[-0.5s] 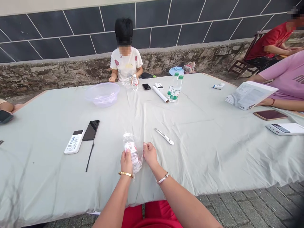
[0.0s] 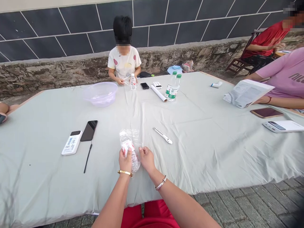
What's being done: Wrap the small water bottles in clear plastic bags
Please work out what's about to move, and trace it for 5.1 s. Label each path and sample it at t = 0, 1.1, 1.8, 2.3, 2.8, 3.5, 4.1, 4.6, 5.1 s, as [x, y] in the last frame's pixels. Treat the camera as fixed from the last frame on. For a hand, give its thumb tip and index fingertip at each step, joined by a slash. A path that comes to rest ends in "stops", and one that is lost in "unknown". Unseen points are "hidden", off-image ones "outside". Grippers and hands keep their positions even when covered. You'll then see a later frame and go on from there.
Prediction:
small water bottle with red label: hidden hidden [134, 149] [133, 144] [127, 148] [120, 151] [123, 148] [123, 150] [126, 149]
clear plastic wrap: [133, 149] [134, 154] [141, 155] [144, 155] [138, 157] [133, 157] [129, 159] [129, 159] [124, 158]
right hand: [139, 147]/[140, 153] [142, 152]/[149, 159] [154, 156]/[159, 163] [156, 153]/[158, 157] [141, 158]/[143, 146] [142, 154]/[144, 144] [123, 153]/[125, 141] [118, 152]/[127, 145] [124, 146]/[126, 143]

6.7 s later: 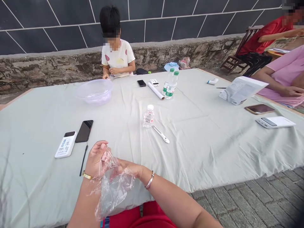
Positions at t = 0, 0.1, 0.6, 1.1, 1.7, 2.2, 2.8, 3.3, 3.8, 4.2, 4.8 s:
small water bottle with red label: [149, 117] [149, 117] [149, 117] [149, 117] [149, 117] [149, 116] [143, 92] stops
small water bottle with red label: [127, 80] [127, 80] [127, 80] [127, 80] [127, 80] [127, 80] [127, 80] [127, 80] [123, 84] [115, 81] [121, 134]
clear plastic wrap: [113, 185] [112, 187] [132, 171] [128, 161] [130, 153] [118, 144] [112, 127] [113, 119] hidden hidden hidden
clear plastic wrap: hidden hidden hidden hidden [127, 90] [127, 90] [127, 90] [127, 90] [128, 89] [126, 104] [128, 144]
left hand: [106, 144]/[106, 144] [106, 143]/[105, 143] [127, 175]/[125, 167] [111, 148]/[108, 151] [133, 153]/[132, 155] [118, 138]/[117, 143] [113, 123]/[111, 126] [115, 116]/[112, 118] unknown
right hand: [109, 173]/[103, 162] [112, 198]/[103, 183] [140, 166]/[137, 166] [140, 158]/[137, 156] [133, 152]/[131, 150] [145, 123]/[151, 117] [140, 100]/[146, 96] [132, 104]/[135, 101] [125, 96]/[132, 92] [124, 113]/[128, 109] [159, 134]/[161, 130]

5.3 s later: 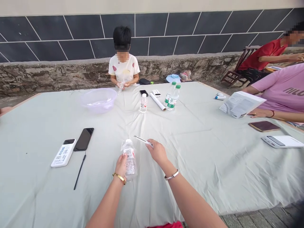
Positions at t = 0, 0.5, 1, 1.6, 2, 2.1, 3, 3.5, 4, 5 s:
small water bottle with red label: [129, 158] [126, 159] [128, 159] [125, 160] [122, 158] [120, 158] [130, 163] [127, 161] [119, 161] [121, 160]
clear plastic wrap: [129, 158] [126, 159] [129, 159] [126, 160] [123, 158] [122, 158] [134, 167] [133, 167] [132, 168] [129, 168]
white utility knife: [144, 141] [153, 155] [155, 149] stops
left hand: [127, 152]/[129, 154] [124, 151]/[126, 153] [129, 156]/[124, 153] [121, 155]/[124, 155] [120, 155]/[117, 152] [116, 154]/[118, 153] [132, 160]/[127, 158] [130, 162]/[121, 151] [118, 159]/[113, 155] [114, 159]/[117, 155]
right hand: [149, 146]/[147, 145] [157, 158]/[155, 157] [137, 151]/[139, 154] [137, 153]/[139, 160] [130, 158]/[135, 167] [130, 161]/[136, 168] [144, 166]/[148, 172] [147, 169]/[151, 173] [153, 166]/[154, 170] [122, 161]/[124, 156]

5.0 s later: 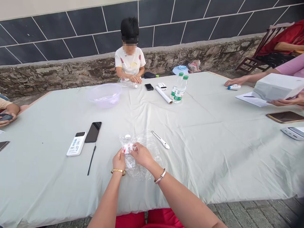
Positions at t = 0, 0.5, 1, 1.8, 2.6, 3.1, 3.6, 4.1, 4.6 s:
small water bottle with red label: [128, 151] [129, 152] [136, 151] [150, 120] stops
clear plastic wrap: [137, 158] [134, 157] [131, 156] [119, 143] [121, 169] [119, 163] [126, 153] [131, 149] [123, 149]
left hand: [122, 150]/[125, 147] [120, 151]/[120, 149] [115, 149]/[114, 145] [108, 166]/[108, 157] [118, 158]/[116, 161] [118, 151]/[116, 152] [126, 148]/[128, 152] [126, 158]/[127, 153] [122, 146]/[121, 141]
right hand: [129, 152]/[131, 147] [126, 150]/[132, 152] [134, 147]/[133, 150] [145, 127]/[152, 119] [123, 170]/[114, 173] [127, 176]/[127, 177] unknown

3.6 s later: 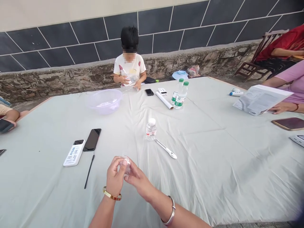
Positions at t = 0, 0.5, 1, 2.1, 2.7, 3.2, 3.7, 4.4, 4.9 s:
small water bottle with red label: [151, 130] [151, 130] [151, 130] [151, 130] [152, 131] [147, 112] [145, 103] stops
clear plastic wrap: [125, 165] [131, 161] [122, 160] [106, 98] hidden hidden hidden hidden hidden
left hand: [125, 160]/[128, 163] [125, 171]/[126, 166] [122, 157]/[120, 151] [105, 101]/[107, 103] [130, 170]/[131, 172] unknown

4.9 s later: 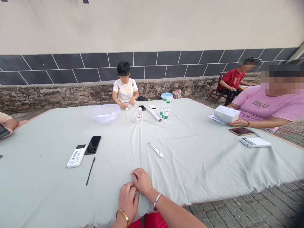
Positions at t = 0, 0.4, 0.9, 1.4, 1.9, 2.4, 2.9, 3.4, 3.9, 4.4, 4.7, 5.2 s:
small water bottle with red label: [128, 106] [128, 106] [128, 106] [128, 106] [128, 106] [128, 106] [128, 106] [128, 106] [128, 106] [125, 120] [122, 133] [131, 161]
clear plastic wrap: hidden hidden hidden hidden [127, 116] [127, 116] [127, 116] [127, 116] [127, 116] [128, 127] [129, 137] [133, 159]
left hand: [134, 194]/[138, 191] [134, 194]/[137, 190] [134, 194]/[137, 190] [133, 193]/[136, 190] [131, 194]/[132, 192] [131, 194]/[133, 191] [132, 194]/[134, 192] [133, 196]/[135, 196] [134, 198]/[139, 197] [133, 198]/[139, 197] [133, 194]/[137, 194] [130, 188]/[129, 180]
right hand: [136, 175]/[131, 176] [136, 176]/[131, 176] [135, 175]/[131, 176] [133, 174]/[130, 175] [131, 175]/[128, 175] [131, 175]/[128, 176] [132, 174]/[128, 174] [133, 153]/[130, 153] [129, 125]/[131, 124] unknown

